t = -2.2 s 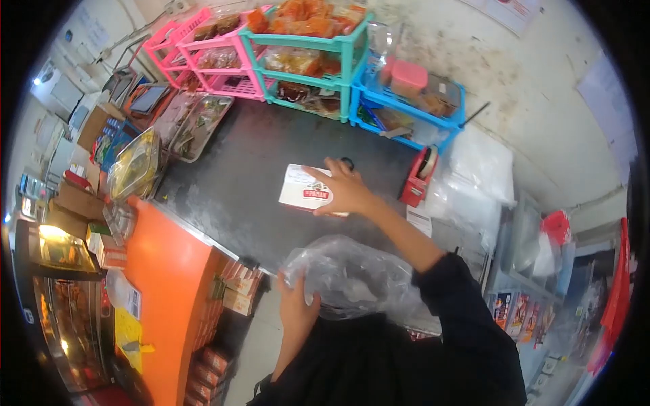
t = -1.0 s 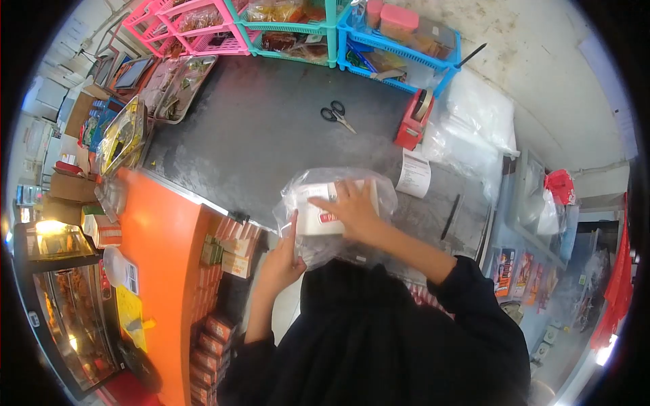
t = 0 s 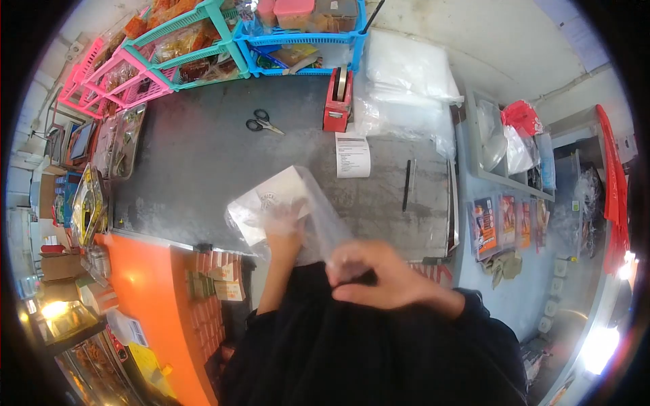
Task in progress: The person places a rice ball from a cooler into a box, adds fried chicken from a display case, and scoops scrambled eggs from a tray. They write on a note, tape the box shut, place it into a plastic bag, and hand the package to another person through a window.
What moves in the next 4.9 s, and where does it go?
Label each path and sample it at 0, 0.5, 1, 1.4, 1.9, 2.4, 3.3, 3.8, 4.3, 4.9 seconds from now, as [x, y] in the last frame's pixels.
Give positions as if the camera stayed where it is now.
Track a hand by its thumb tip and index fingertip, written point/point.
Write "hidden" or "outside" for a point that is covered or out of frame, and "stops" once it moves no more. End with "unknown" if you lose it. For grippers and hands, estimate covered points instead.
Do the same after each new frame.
white and red food box: [272, 204] [250, 236] [292, 230] [281, 234] [316, 236] [269, 225] [323, 213] hidden hidden [290, 200]
clear plastic bag: [295, 215] [251, 233] [294, 245] [304, 212] [296, 280] [272, 262] [330, 232] hidden hidden [302, 219]
left hand: [302, 219]/[302, 200] [165, 284]/[152, 256] [241, 296]/[221, 286] [300, 225]/[289, 219] [309, 243]/[307, 224] [288, 237]/[289, 232] [318, 217]/[322, 210] unknown
right hand: [333, 266]/[336, 271] [345, 161]/[331, 153] [371, 250]/[378, 203] [296, 223]/[290, 206] [293, 274]/[278, 261] [260, 170]/[263, 140] [371, 154]/[365, 140] unknown

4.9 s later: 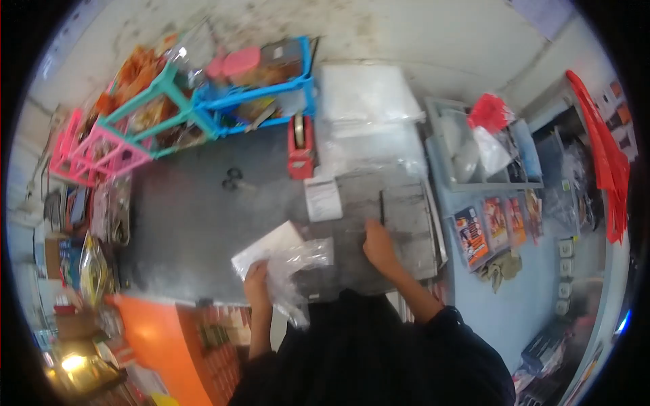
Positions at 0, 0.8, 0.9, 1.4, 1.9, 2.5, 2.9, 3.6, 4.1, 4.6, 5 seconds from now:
clear plastic bag: [284, 269] [272, 253] [260, 246] [265, 248] [249, 257] [248, 257] [265, 271] [241, 254] stops
long printed paper receipt: [323, 200] [323, 200] [323, 200] [323, 200] [323, 200] [323, 200] [323, 200] [322, 201] [297, 251] [291, 252] [289, 252]
left hand: [262, 270]/[262, 258] [267, 266]/[267, 258] [262, 260]/[261, 250] [264, 268]/[256, 260] [267, 262]/[265, 258] [266, 262]/[262, 257] [264, 266]/[265, 261] [273, 281]/[257, 274] [282, 255]/[277, 243] [291, 266]/[289, 248] [297, 260]/[277, 239]
right hand: [370, 231]/[368, 221] [320, 265]/[321, 261] [288, 272]/[288, 268] [272, 270]/[275, 263] [271, 251]/[272, 253] [271, 265]/[272, 267] [272, 257]/[273, 257] [337, 190]/[349, 187] [304, 251]/[307, 246] [302, 155]/[299, 158] [308, 175]/[309, 178]

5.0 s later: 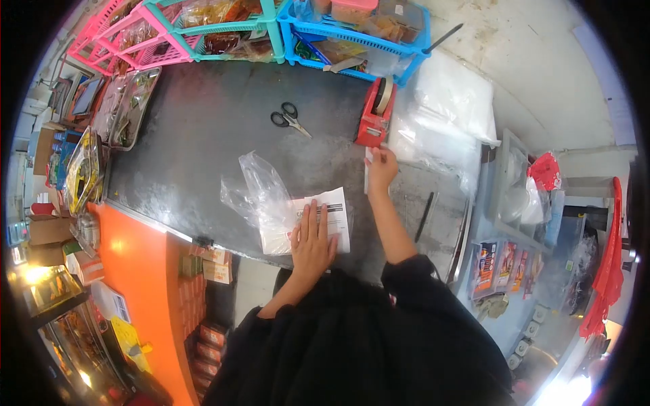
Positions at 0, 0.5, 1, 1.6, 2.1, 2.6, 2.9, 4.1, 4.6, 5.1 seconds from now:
white and red food box: [301, 225] [301, 225] [301, 225] [301, 225] [304, 222] [297, 215] [294, 212] outside [556, 387] hidden
clear plastic bag: [272, 206] [272, 206] [272, 206] [272, 206] [276, 211] [288, 211] [287, 209] hidden [560, 387] hidden
long printed paper receipt: [329, 220] [326, 223] [328, 219] [326, 222] [333, 220] [326, 205] [324, 202] outside hidden hidden
left hand: [335, 233]/[325, 204] [331, 235]/[315, 211] [334, 238]/[321, 196] [317, 257]/[320, 241] [315, 246]/[348, 200] [316, 232]/[339, 173] [312, 224]/[338, 168] [472, 341]/[493, 331] [488, 358]/[504, 367] [390, 285]/[397, 273]
right hand: [374, 146]/[373, 149] [319, 197]/[329, 188] [351, 177]/[365, 182] [367, 145]/[370, 148] [359, 256]/[356, 253] [334, 232]/[331, 233] [330, 224]/[327, 222] outside [543, 397]/[549, 399] [553, 377]/[556, 386]

